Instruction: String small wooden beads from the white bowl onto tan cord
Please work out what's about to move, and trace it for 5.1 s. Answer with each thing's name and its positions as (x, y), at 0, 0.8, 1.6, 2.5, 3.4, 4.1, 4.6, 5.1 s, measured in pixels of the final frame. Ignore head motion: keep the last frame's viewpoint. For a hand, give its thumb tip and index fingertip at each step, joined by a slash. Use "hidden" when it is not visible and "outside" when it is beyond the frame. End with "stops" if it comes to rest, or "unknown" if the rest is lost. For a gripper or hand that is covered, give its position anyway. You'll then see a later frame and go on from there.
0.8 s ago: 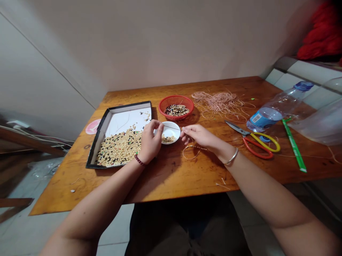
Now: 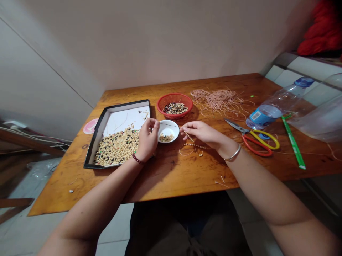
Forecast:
left hand: (158, 122)/(159, 127) (150, 119)/(151, 123) (139, 118)/(140, 121) (139, 117)/(140, 120) (131, 119)/(134, 121) (160, 120)/(159, 124) (166, 123)/(165, 126) (175, 135)/(171, 139)
right hand: (182, 130)/(180, 133) (179, 129)/(183, 134) (180, 131)/(180, 133) (187, 124)/(186, 130) (197, 112)/(197, 122) (186, 113)/(179, 134) (184, 117)/(180, 128) (190, 110)/(186, 127)

